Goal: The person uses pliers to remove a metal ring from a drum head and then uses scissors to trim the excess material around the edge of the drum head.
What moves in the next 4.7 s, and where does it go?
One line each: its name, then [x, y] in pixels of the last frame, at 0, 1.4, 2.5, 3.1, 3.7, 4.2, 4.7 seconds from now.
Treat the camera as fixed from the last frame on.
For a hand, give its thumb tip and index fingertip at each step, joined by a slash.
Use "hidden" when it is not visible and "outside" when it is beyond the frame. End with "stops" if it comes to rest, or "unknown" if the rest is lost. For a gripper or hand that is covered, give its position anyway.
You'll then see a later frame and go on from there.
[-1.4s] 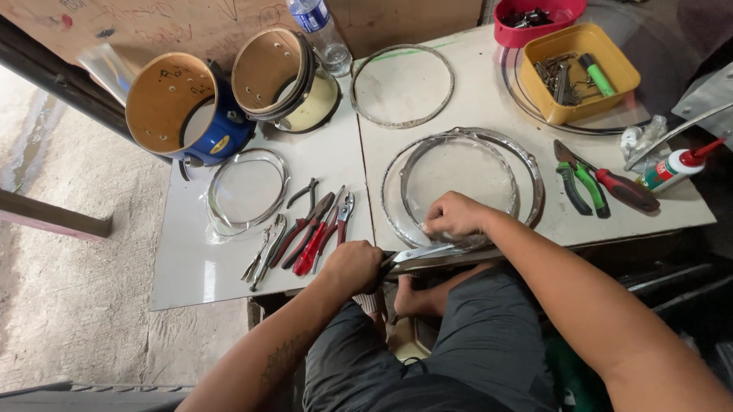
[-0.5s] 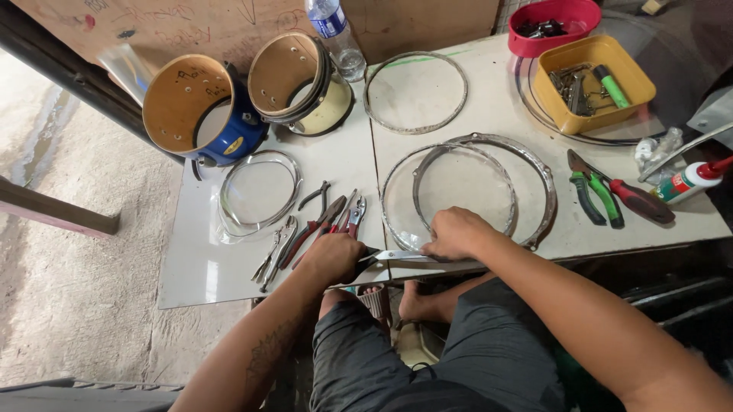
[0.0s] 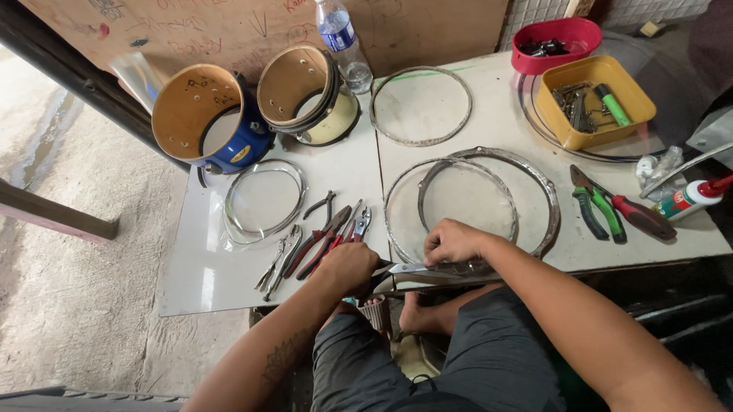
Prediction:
large metal scissors: [395, 269] [393, 260] [397, 247] [402, 249] [406, 263] [415, 259] [415, 258]
clear drum head with metal ring: [450, 214] [467, 207] stops
left hand: [368, 270]/[366, 271] [364, 272]/[363, 266] [367, 243]/[369, 243] [377, 245]/[373, 242] [382, 276]/[375, 270] [389, 269]/[385, 263] [386, 269]/[383, 264]
right hand: [425, 264]/[430, 261] [427, 254]/[457, 252] [434, 250]/[435, 247] [430, 243]/[435, 243] [429, 230]/[441, 235] [439, 253]/[443, 250] [437, 248]/[439, 246]

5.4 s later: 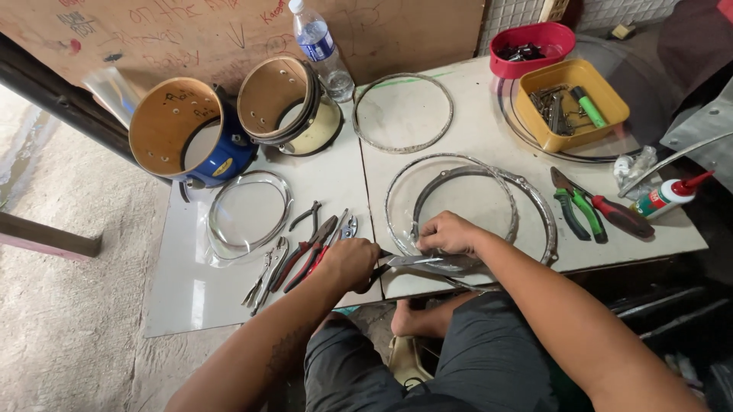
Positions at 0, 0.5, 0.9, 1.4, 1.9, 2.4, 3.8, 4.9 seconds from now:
large metal scissors: [396, 261] [388, 260] [394, 252] [393, 249] [394, 251] [387, 245] [392, 258] [394, 268]
left hand: [362, 271]/[365, 262] [363, 262]/[361, 263] [366, 244]/[365, 248] [361, 239]/[362, 242] [365, 246]/[369, 245] [353, 229]/[356, 237] [368, 267]/[361, 259] [367, 270]/[366, 269]
right hand: [418, 248]/[423, 249] [416, 248]/[421, 247] [417, 246]/[420, 245] [416, 243]/[420, 245] [417, 242]/[420, 244] [421, 241]/[425, 244] [411, 234]/[426, 242] [410, 264]/[415, 262]

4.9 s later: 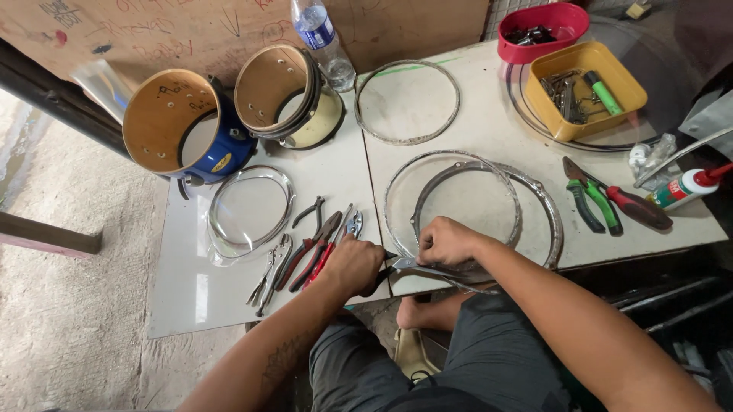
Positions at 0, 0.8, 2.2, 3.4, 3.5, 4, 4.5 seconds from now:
large metal scissors: [401, 264] [406, 260] [398, 258] [385, 258] [385, 257] [426, 276] [431, 275]
clear drum head with metal ring: [452, 211] [456, 209] [446, 203] [458, 208] [459, 210] [476, 227] [481, 227]
left hand: [374, 266]/[372, 266] [379, 264]/[374, 261] [373, 261]/[368, 259] [355, 260]/[350, 258] [349, 265]/[349, 261] [393, 269]/[388, 275] [404, 276]/[399, 282]
right hand: [418, 260]/[422, 258] [416, 252]/[421, 250] [413, 251]/[415, 251] [419, 252]/[427, 254] [422, 254]/[429, 255] [451, 272]/[460, 276] [445, 273]/[452, 276]

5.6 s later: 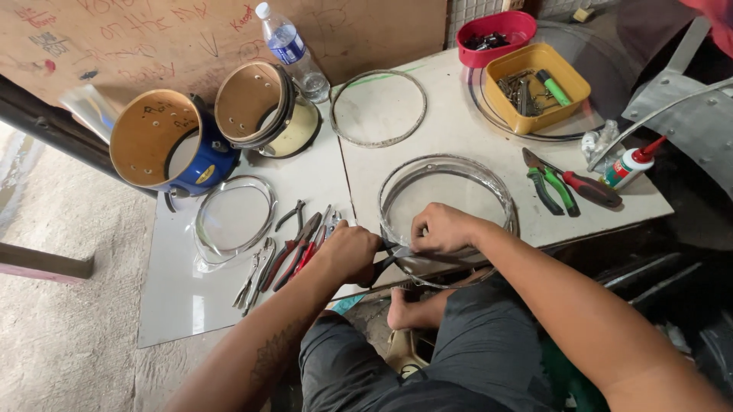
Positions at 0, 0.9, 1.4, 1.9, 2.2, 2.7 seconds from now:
clear drum head with metal ring: [446, 211] [441, 203] [451, 202] [436, 206] [435, 206] [427, 207]
left hand: [368, 258]/[368, 259] [371, 254]/[366, 258] [370, 266]/[368, 264] [358, 266]/[356, 263] [356, 267]/[353, 265] [359, 249]/[357, 258]
right hand: [410, 247]/[415, 247] [396, 237]/[399, 241] [393, 224]/[397, 225] [399, 241]/[405, 243] [410, 246]/[415, 245] [383, 246]/[388, 247]

